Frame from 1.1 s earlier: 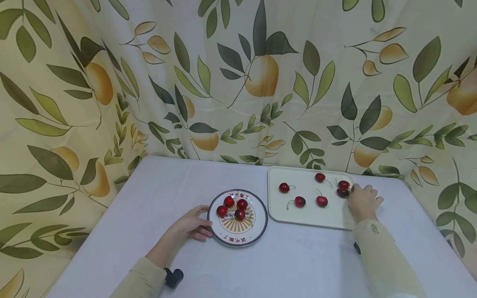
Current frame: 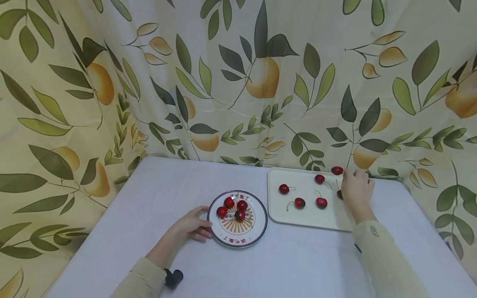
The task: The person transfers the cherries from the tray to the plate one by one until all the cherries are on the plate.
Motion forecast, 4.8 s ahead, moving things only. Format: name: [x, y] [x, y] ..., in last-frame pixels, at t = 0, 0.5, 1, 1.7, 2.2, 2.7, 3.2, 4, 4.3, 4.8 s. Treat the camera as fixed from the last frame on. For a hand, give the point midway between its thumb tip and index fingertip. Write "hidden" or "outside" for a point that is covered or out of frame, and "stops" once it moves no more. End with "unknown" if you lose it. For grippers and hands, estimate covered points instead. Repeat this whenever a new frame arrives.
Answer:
red cherry: [337, 171] [306, 163] [268, 174] [231, 206] [224, 218] [224, 224] stops
right hand: [352, 175] [322, 168] [285, 179] [249, 208] [242, 218] [241, 224] [237, 226] [264, 197] [287, 183] [318, 173]

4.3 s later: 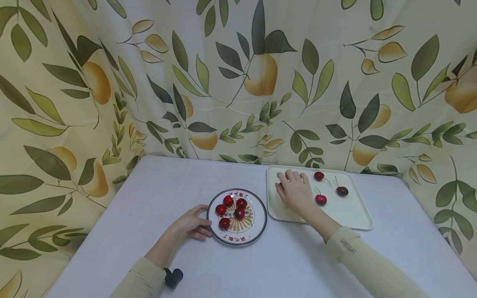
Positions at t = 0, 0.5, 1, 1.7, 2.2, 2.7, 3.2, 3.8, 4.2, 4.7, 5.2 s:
red cherry: [318, 175] [318, 175] [318, 175] [318, 175] [319, 176] [318, 176] [314, 169] [285, 165] [263, 174] [248, 185] [244, 191]
right hand: [286, 181] [317, 170] [332, 173] [334, 179] [334, 180] [335, 180] [331, 175] [303, 172] [283, 181] [267, 190] [262, 194]

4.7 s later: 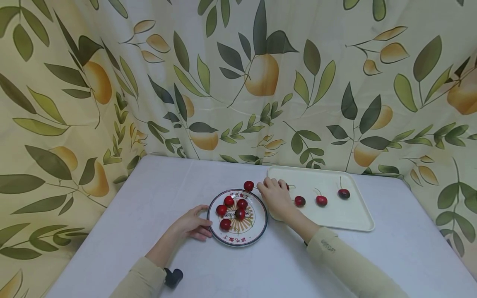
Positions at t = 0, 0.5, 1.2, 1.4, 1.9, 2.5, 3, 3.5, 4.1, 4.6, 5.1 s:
red cherry: [249, 185] [245, 192] [242, 193] stops
right hand: [268, 191] [263, 195] [261, 196] [260, 196] [258, 197] [272, 189] [301, 178] [328, 176] [345, 182] [353, 186] [357, 188]

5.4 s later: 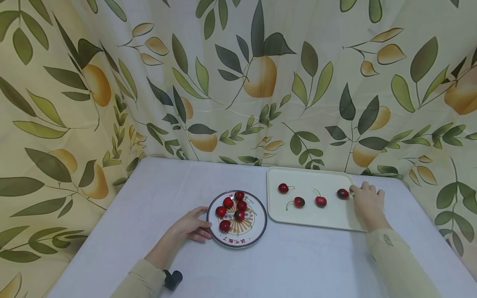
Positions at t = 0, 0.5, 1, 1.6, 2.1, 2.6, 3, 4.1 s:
dark red cherry: [343, 194] [344, 195] [343, 195] [339, 188] [315, 175] [286, 177] [261, 191] [232, 214]
right hand: [361, 192] [363, 194] [361, 198] [356, 193] [334, 181] [305, 182] [280, 195] [250, 217]

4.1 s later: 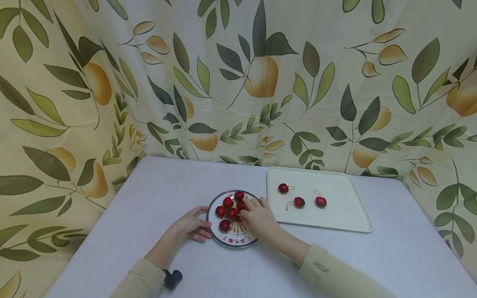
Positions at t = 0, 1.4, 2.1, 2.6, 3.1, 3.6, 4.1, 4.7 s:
bright red cherry: [320, 201] [320, 201] [320, 201] [320, 201] [321, 202] [320, 201] [320, 200] [294, 192]
right hand: [250, 217] [268, 199] [314, 189] [330, 193] [335, 197] [337, 202] [337, 202] [311, 196]

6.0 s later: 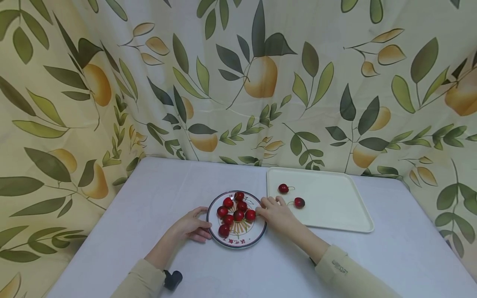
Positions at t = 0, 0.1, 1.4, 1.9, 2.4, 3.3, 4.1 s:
red cherry: [283, 189] [283, 189] [283, 189] [283, 189] [283, 188] [266, 189] [243, 219]
right hand: [267, 215] [267, 215] [300, 186] [299, 188] [300, 188] [283, 191] [259, 217]

